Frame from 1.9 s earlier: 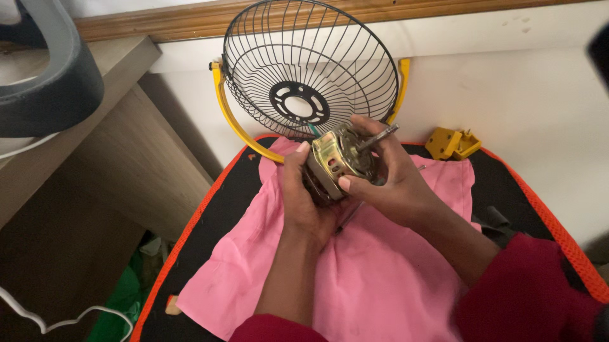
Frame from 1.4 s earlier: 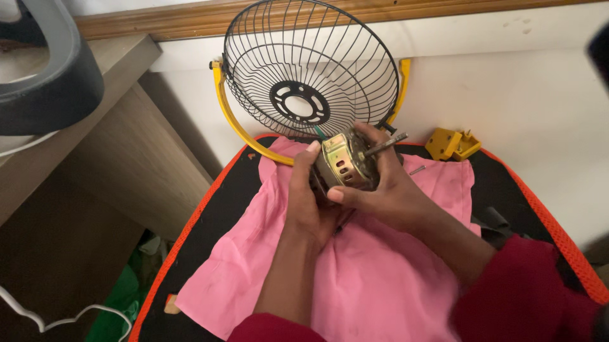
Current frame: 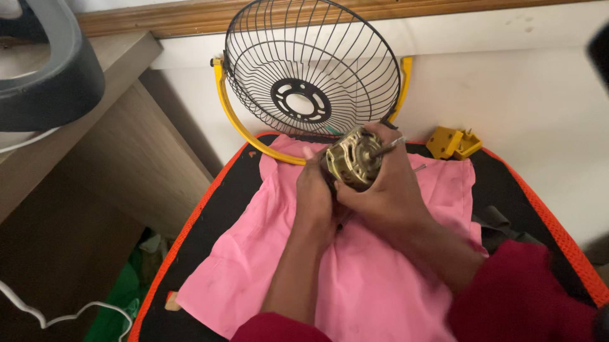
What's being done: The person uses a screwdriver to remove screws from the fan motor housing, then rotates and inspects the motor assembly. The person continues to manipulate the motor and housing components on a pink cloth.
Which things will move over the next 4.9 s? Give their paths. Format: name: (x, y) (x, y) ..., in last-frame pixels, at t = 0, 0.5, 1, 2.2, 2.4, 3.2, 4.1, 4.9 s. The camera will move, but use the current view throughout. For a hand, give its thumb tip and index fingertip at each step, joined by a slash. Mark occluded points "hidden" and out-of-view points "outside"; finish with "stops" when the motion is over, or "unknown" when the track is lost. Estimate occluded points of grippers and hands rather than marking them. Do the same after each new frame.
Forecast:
metal fan motor: (353, 160) (342, 166) (350, 160) (330, 160) (329, 159) (325, 158) (324, 157) (325, 162)
long thin silver screw: (419, 168) (419, 168) (419, 168) hidden hidden (332, 156) (328, 162) (332, 160)
left hand: (307, 145)/(345, 140) (284, 149)/(341, 144) (355, 156)/(339, 146) (345, 179)/(306, 132) (346, 178)/(303, 133) (353, 172)/(300, 135) (353, 169)/(300, 131) (352, 171)/(302, 136)
right hand: (340, 187)/(368, 129) (333, 195)/(357, 133) (336, 179)/(372, 129) (424, 170)/(416, 161) (422, 162)/(417, 152) (340, 171)/(336, 151) (337, 175)/(331, 155) (339, 171)/(336, 153)

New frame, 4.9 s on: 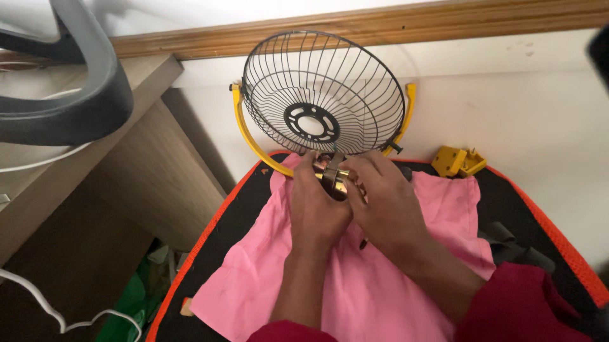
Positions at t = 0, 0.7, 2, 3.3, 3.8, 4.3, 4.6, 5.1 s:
metal fan motor: (333, 175) (335, 169) (337, 167) (336, 166) (344, 168) (339, 166) stops
dark-handled screwdriver: (403, 175) (403, 175) (428, 159) (408, 156) (383, 162) (416, 160) stops
left hand: (359, 183)/(311, 150) (362, 182)/(311, 150) (369, 178)/(321, 162) (367, 176)/(318, 161) (370, 181)/(323, 163) (369, 176)/(314, 154) stops
right hand: (347, 183)/(344, 166) (365, 180)/(363, 154) (467, 136)/(477, 133) (429, 153)/(464, 141) (407, 161)/(440, 145) (437, 159)/(477, 147) (431, 160)/(472, 149) (440, 161)/(481, 148)

